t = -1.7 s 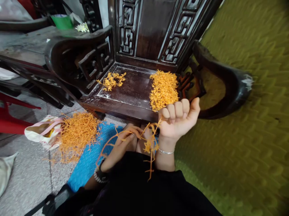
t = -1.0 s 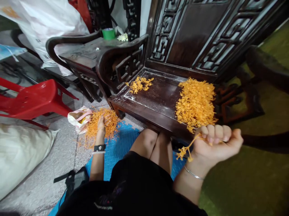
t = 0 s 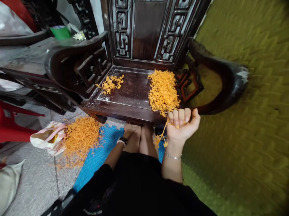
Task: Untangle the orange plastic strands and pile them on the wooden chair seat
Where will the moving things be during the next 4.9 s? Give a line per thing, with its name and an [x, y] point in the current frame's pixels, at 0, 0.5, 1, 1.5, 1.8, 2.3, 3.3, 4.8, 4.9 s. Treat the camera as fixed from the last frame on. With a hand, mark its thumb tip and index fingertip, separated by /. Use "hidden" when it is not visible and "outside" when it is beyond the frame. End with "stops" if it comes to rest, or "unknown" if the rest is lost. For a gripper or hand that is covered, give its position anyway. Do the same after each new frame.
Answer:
small orange plastic sprig: [162, 136] [157, 133] [154, 136] [170, 145] [182, 152] [175, 137] [143, 137] [142, 138] [144, 141]
left hand: [136, 126]/[134, 123] [134, 127]/[132, 126] [150, 144]/[145, 148] [128, 126]/[126, 132] [161, 93]/[158, 94] [175, 112]/[174, 117] [138, 146]/[135, 160] [135, 141]/[132, 159] [134, 143]/[129, 162]
right hand: [199, 106]/[187, 123] [194, 105]/[183, 122] [193, 106]/[180, 128] unknown

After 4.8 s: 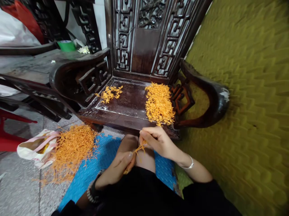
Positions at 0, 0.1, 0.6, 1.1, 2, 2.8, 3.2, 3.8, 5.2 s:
small orange plastic sprig: [139, 149] [140, 152] [115, 140] [68, 135] hidden hidden hidden hidden hidden
tangled branching orange plastic strand: [110, 94] [110, 94] [110, 94] [110, 94] [115, 91] [126, 115] [122, 135] [139, 133] [133, 145]
left hand: [132, 151]/[127, 171] [131, 154]/[125, 175] [110, 144]/[110, 159] [75, 132]/[76, 134] [113, 90]/[112, 87] [130, 119]/[126, 107] [116, 129]/[115, 131] [95, 124]/[100, 129] [124, 138]/[126, 131]
right hand: [141, 131]/[143, 145] [140, 132]/[141, 148] [204, 89]/[199, 95] [157, 102]/[158, 101] [158, 102]/[159, 99] [141, 108]/[136, 111] [157, 115]/[161, 131] [212, 130]/[194, 147] [143, 143]/[131, 146]

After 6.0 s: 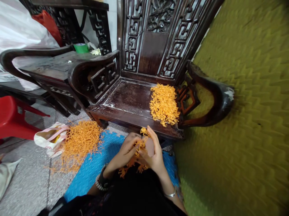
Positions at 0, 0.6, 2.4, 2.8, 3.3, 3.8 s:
tangled branching orange plastic strand: [138, 154] [133, 152] [105, 134] [120, 126] [114, 147] [88, 150]
left hand: [140, 144]/[144, 145] [124, 150]/[120, 156] [109, 121]/[112, 126] [121, 120]/[120, 126] [118, 142]/[112, 151] [100, 130]/[97, 135]

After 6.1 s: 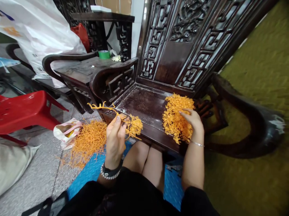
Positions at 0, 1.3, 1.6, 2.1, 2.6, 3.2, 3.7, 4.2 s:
tangled branching orange plastic strand: [128, 122] [84, 132] [112, 139] [126, 138] [121, 147] [109, 152] [108, 141] [107, 133]
left hand: [118, 116]/[121, 117] [42, 116]/[47, 115] [85, 115]/[89, 117] [104, 117]/[115, 119] [103, 118]/[103, 130] [56, 146]/[66, 154] unknown
right hand: [181, 109]/[182, 109] [163, 167]/[165, 184] [188, 118]/[182, 127] [161, 124]/[158, 112] [132, 151]/[134, 151] [147, 170]/[148, 184] [164, 170]/[161, 174] [190, 116]/[188, 113]

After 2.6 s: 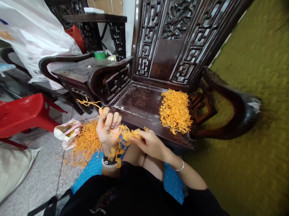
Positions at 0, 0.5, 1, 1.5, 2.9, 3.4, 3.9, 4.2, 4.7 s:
tangled branching orange plastic strand: [121, 136] [110, 139] [109, 131] [108, 125] hidden [111, 140] [122, 137] [123, 135] [123, 135]
left hand: [103, 109]/[103, 121] [64, 131]/[72, 142] unknown
right hand: [131, 139]/[133, 140] [145, 154]/[147, 166] [160, 152]/[158, 157] [184, 108]/[182, 106] [164, 150]/[164, 163] [182, 108]/[182, 106] [176, 106]/[186, 100] [171, 107]/[174, 102] [174, 107]/[175, 104]

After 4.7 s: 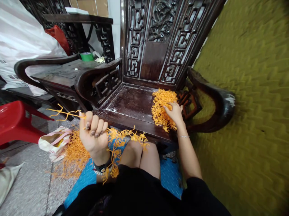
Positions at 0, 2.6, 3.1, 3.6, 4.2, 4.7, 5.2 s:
tangled branching orange plastic strand: [116, 138] hidden [98, 158] [112, 143] [98, 157] [103, 148] [108, 140]
right hand: [164, 105]/[165, 103] [160, 161]/[154, 173] [166, 113]/[162, 117] [154, 106]/[155, 104] [132, 161]/[137, 170] [156, 158]/[160, 168] [161, 101]/[166, 103]

